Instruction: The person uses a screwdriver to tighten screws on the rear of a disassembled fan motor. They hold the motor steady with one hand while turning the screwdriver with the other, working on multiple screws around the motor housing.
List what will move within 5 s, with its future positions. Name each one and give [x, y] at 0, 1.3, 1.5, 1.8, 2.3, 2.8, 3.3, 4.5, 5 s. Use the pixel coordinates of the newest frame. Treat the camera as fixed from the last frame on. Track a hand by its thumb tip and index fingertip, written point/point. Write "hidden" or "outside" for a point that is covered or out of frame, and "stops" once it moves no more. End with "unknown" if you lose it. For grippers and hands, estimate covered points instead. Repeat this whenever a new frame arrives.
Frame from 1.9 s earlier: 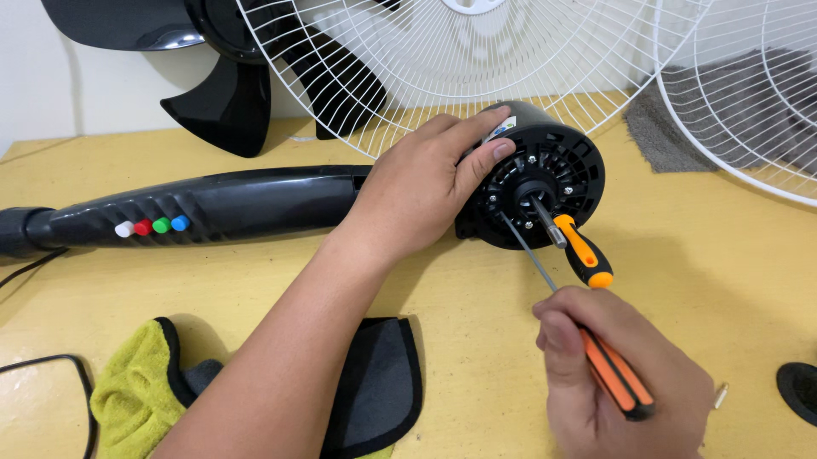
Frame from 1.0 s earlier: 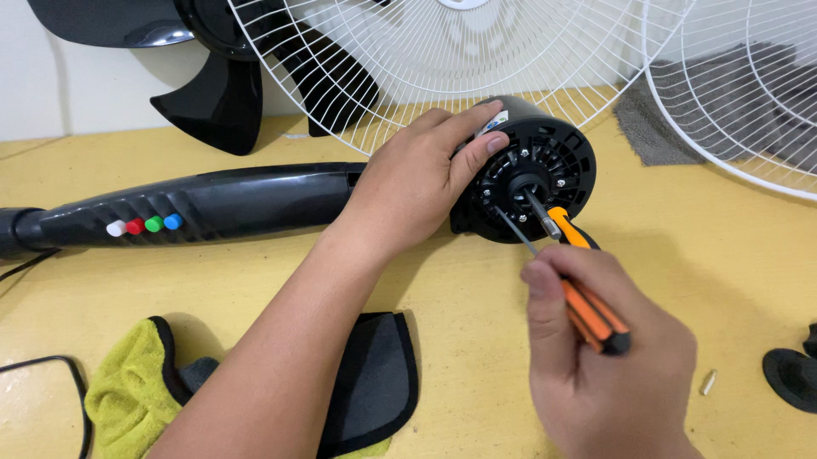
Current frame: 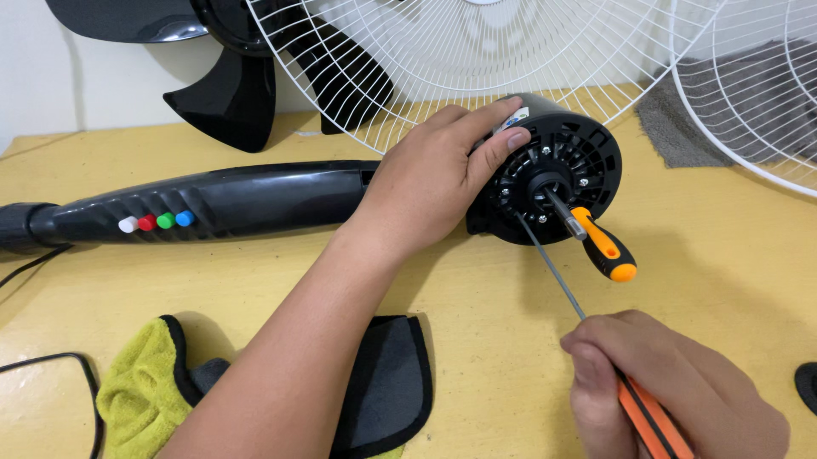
long screwdriver with red-orange striped handle: [606, 354] [673, 344] [645, 352] [652, 354] [634, 344] [634, 284] [598, 305] [637, 309] [641, 294]
right hand: [573, 339]/[582, 344] [662, 321]/[640, 326] [637, 339]/[628, 353] [647, 343]/[631, 355] [615, 326]/[606, 345] [629, 260]/[598, 281] [579, 296]/[572, 291] [633, 294]/[615, 293] [639, 286]/[616, 288]

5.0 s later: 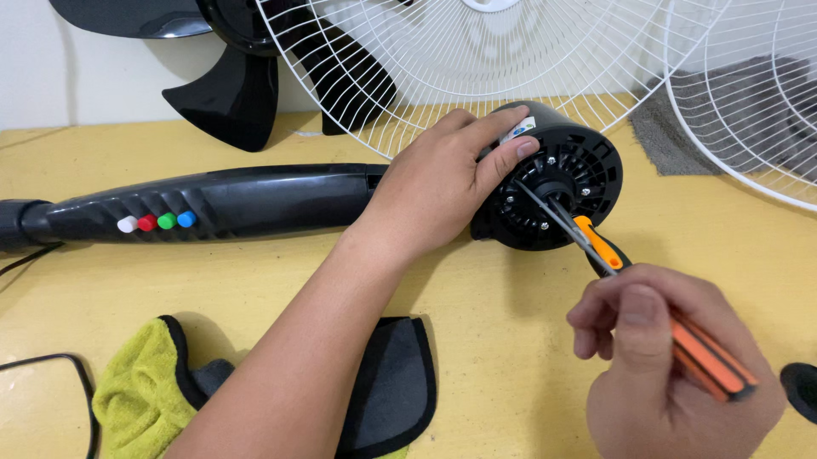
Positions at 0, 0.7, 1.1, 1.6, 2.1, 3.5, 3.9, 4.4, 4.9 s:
long screwdriver with red-orange striped handle: [645, 298] [703, 335] [674, 298] [578, 282] [689, 330] [786, 327] [678, 315] [716, 302] [685, 309]
right hand: [644, 290]/[620, 292] [701, 316]/[670, 313] [667, 281]/[640, 278] [552, 283]/[560, 272] [673, 322]/[658, 315] [768, 321]/[743, 310] [650, 293]/[661, 293] [700, 277]/[694, 275] [660, 293]/[667, 288]

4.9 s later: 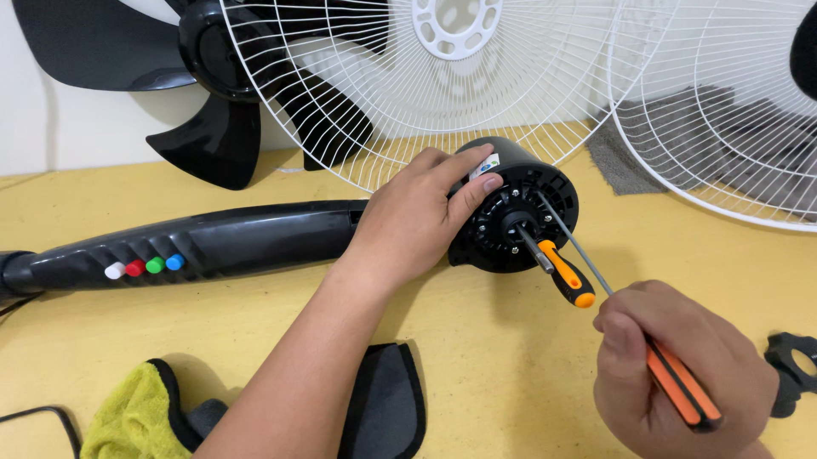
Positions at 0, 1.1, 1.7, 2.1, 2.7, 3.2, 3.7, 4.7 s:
long screwdriver with red-orange striped handle: [629, 321] [567, 299] [581, 303] [661, 338] [662, 353] [576, 304] [662, 288] [715, 358]
right hand: [608, 308]/[615, 303] [537, 296]/[550, 283] [562, 300]/[569, 295] [641, 318]/[643, 326] [641, 331]/[643, 331] [553, 303]/[565, 298] [658, 272]/[637, 284] [699, 344]/[684, 341]

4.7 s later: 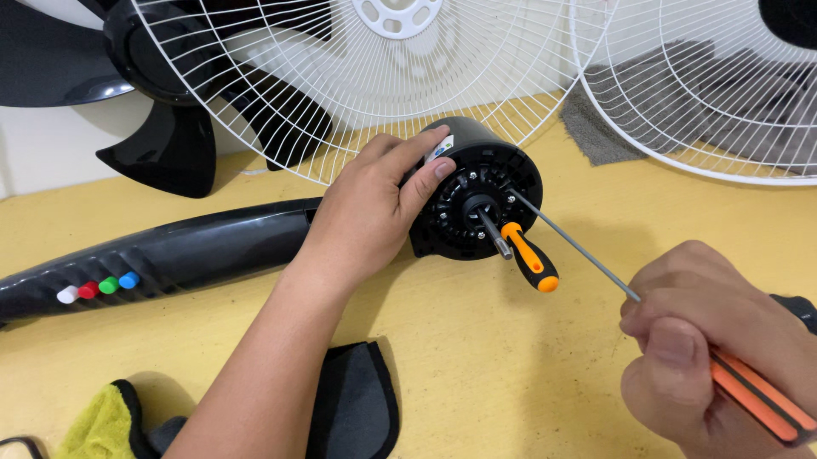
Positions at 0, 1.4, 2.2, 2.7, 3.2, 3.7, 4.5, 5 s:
long screwdriver with red-orange striped handle: [674, 326] [576, 275] [667, 318] [631, 296] [617, 291] [727, 337] [589, 355] [572, 362]
left hand: [448, 167]/[441, 129] [444, 167]/[438, 130] [448, 168]/[443, 129] [448, 168]/[443, 129] [447, 167]/[442, 128] [449, 163]/[443, 127] [439, 150]/[432, 124] [440, 151]/[432, 126]
right hand: [656, 313]/[644, 311] [553, 266]/[553, 266] [660, 295]/[638, 298] [619, 278]/[615, 280] [607, 278]/[601, 278] [653, 343]/[678, 345] [572, 337]/[573, 345] [546, 337]/[555, 346]

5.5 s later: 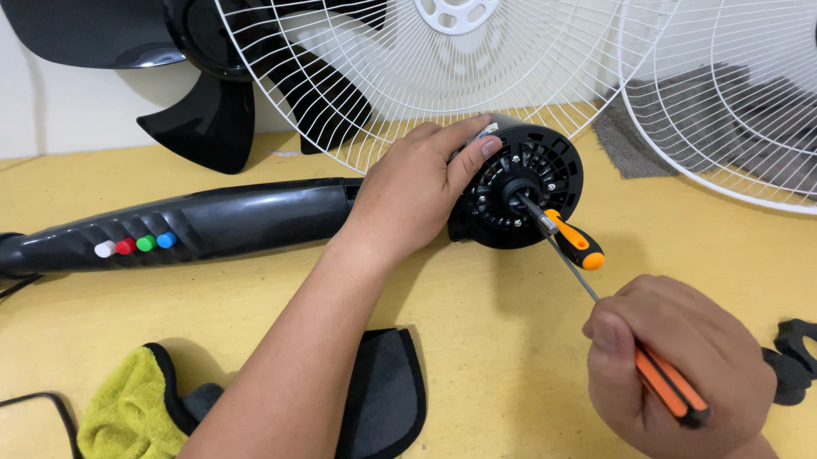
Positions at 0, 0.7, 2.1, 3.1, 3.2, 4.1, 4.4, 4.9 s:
long screwdriver with red-orange striped handle: [620, 331] [590, 323] [587, 326] [666, 387] outside [597, 262] stops
screwdriver with yellow-orange and black handle: [573, 237] [573, 237] [573, 237] [573, 237] [573, 237] [573, 237] [577, 280] [580, 279]
black fan body with motor housing: [304, 210] [305, 210] [305, 211] [307, 213] [307, 210] [310, 209] [322, 212] [320, 210]
left hand: [494, 145]/[485, 119] [497, 146]/[486, 118] [495, 144]/[486, 119] [495, 151]/[487, 121] [497, 153]/[488, 122] [511, 172]/[501, 120] [510, 197]/[506, 139] [515, 200]/[502, 140]
right hand: [607, 305]/[605, 322] [564, 298]/[573, 309] [560, 313]/[572, 320] [628, 387]/[648, 379] [750, 368]/[746, 353] [584, 298]/[592, 265] [575, 289]/[574, 298] [553, 278]/[560, 316]

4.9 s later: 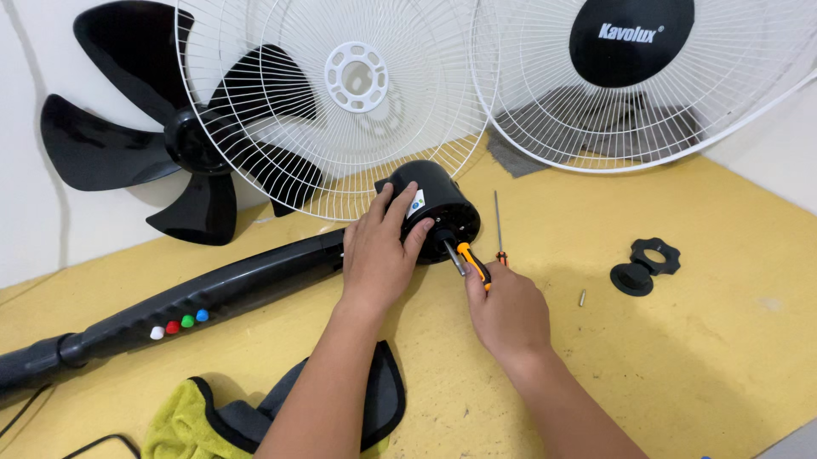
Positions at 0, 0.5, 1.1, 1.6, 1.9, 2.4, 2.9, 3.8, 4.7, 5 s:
left hand: [428, 223]/[411, 186] [429, 220]/[411, 183] [439, 170]/[407, 182] [433, 174]/[419, 155] [432, 175]/[421, 157] [435, 176]/[425, 160] [435, 176]/[425, 161] [445, 275]/[450, 267] [464, 262]/[480, 262] [464, 258]/[481, 260]
right hand: [469, 267]/[485, 292] [470, 286]/[486, 307] [462, 280]/[481, 300] [459, 288]/[482, 300] [461, 283]/[482, 297] [460, 276]/[480, 296] [461, 280]/[484, 285] [465, 285]/[487, 279] stops

